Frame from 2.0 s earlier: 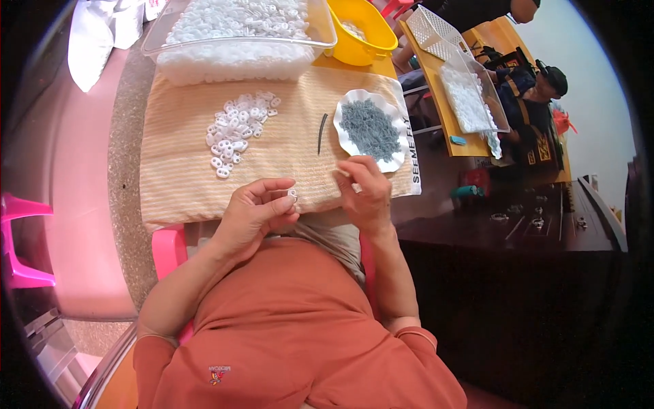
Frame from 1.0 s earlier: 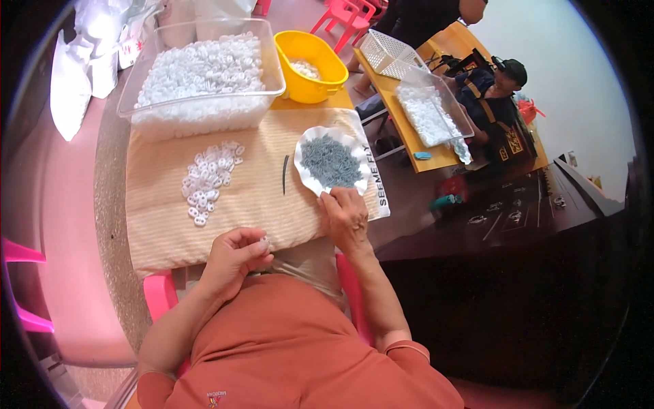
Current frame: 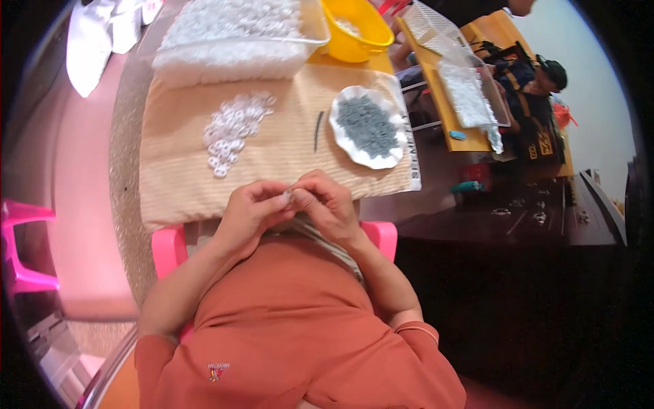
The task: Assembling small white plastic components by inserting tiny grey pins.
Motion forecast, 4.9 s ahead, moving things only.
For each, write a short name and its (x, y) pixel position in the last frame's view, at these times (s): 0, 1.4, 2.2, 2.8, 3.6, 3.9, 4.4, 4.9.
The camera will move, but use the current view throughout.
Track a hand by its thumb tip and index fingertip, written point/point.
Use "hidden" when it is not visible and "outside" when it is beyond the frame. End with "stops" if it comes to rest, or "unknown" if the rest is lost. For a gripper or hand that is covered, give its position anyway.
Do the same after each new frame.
small white plastic insert: (288, 194) (288, 194) (289, 196) (288, 195) (291, 204) (292, 210) (292, 204) (289, 200)
tiny grey pin: hidden (294, 191) (294, 192) (293, 191) (296, 201) (300, 207) hidden hidden
left hand: (285, 196)/(289, 189) (284, 196)/(287, 189) (285, 198)/(288, 192) (285, 198)/(288, 189) (284, 210)/(288, 199) (283, 215)/(292, 203) (285, 214)/(289, 201) (281, 207)/(285, 196)
right hand: (299, 193)/(295, 194) (299, 194)/(297, 196) (297, 196)/(296, 199) (296, 193)/(294, 195) (252, 179)/(247, 170) (229, 177)/(223, 168) (253, 199)/(246, 181) (260, 189)/(249, 179)

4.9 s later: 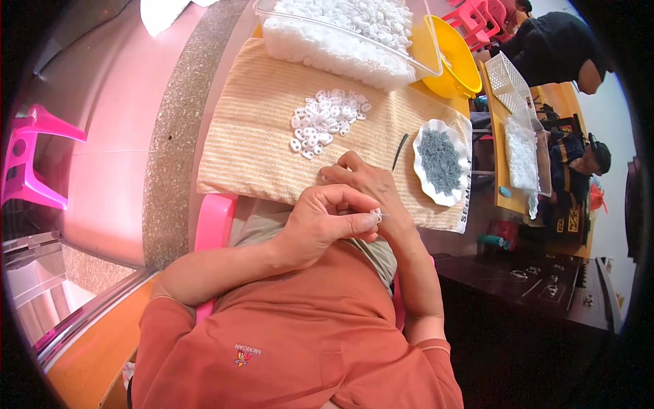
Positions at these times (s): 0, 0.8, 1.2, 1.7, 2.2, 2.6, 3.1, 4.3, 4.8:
small white plastic insert: (377, 215) (375, 212) (372, 209) (367, 201) (356, 182) stops
tiny grey pin: hidden hidden hidden (375, 199) (365, 188) (357, 180) (357, 181) hidden hidden
left hand: (368, 219)/(373, 209) (368, 215)/(372, 207) (366, 212)/(369, 205) (361, 203)/(364, 194) (350, 185)/(352, 176) stops
right hand: (339, 191)/(330, 178) (334, 193)/(328, 179) (335, 194)/(326, 175) (348, 188)/(342, 164) (363, 184)/(359, 169) (364, 188)/(359, 171) stops

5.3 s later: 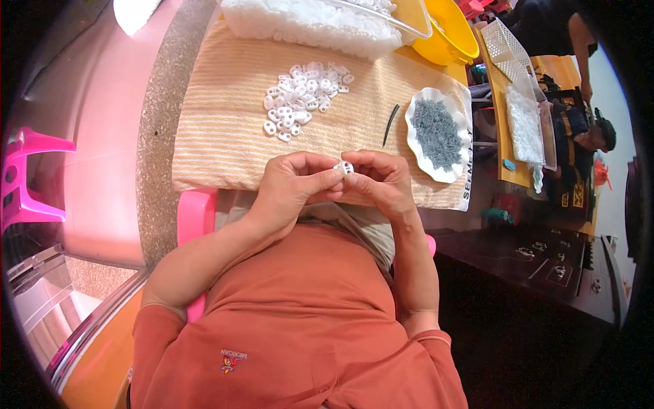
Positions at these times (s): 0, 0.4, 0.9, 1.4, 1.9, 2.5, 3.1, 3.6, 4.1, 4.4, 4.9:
left hand: (335, 172)/(336, 166) (337, 172)/(338, 170) (336, 175)/(337, 171) (335, 177)/(335, 173) (333, 181)/(331, 179) (335, 172)/(335, 169) (331, 173)/(333, 168) (335, 170)/(334, 168) (335, 175)/(331, 175) (335, 173)/(331, 176) (336, 166)/(339, 170)
right hand: (351, 177)/(344, 158) (352, 182)/(343, 161) (352, 182)/(343, 161) (351, 187)/(342, 163) (350, 188)/(340, 167) (349, 185)/(341, 162) (345, 183)/(342, 161) (343, 187)/(341, 161) (341, 192)/(339, 167) (340, 189)/(338, 166) (352, 172)/(353, 158)

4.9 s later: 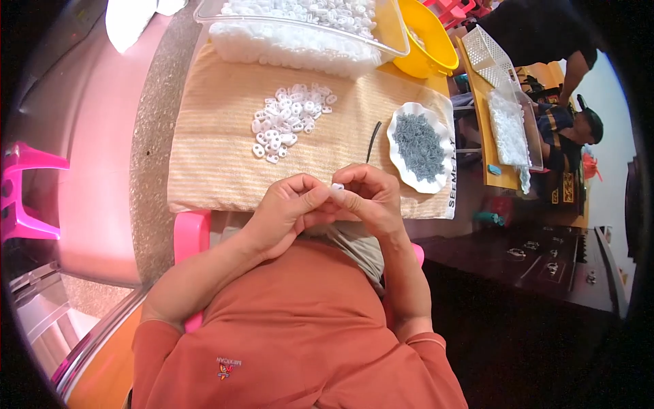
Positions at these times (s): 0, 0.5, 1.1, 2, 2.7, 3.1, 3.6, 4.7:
white oval two-hole plastic shell: (337, 188) (455, 53) hidden hidden hidden hidden hidden hidden
small white plastic insert: hidden hidden hidden (328, 150) (326, 183) (327, 194) (328, 196) hidden
right hand: (338, 194)/(338, 181) (452, 57)/(453, 51) (323, 133)/(323, 120) (332, 154)/(332, 149) (332, 187)/(330, 184) (362, 181)/(368, 174) (399, 180)/(409, 171) (400, 180)/(405, 175)

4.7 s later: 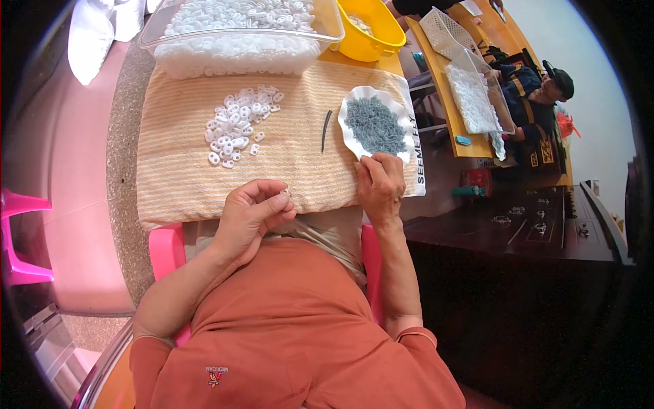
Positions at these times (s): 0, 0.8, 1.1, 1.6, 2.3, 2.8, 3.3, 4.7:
right hand: (362, 165)/(366, 159) (352, 173)/(355, 171) (309, 209)/(308, 205) (302, 211)/(301, 204) (299, 205)/(297, 204) (303, 204)/(295, 206) (299, 204)/(292, 201) (302, 201)/(300, 194)

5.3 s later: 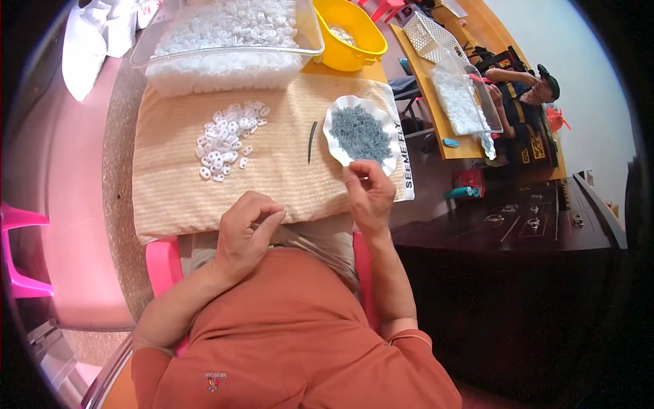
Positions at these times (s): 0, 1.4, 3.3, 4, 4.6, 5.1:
right hand: (347, 171)/(349, 168) (297, 205)/(294, 206) (294, 209)/(293, 210) (290, 208)/(289, 211) (290, 204)/(287, 208) (294, 201)/(288, 200)

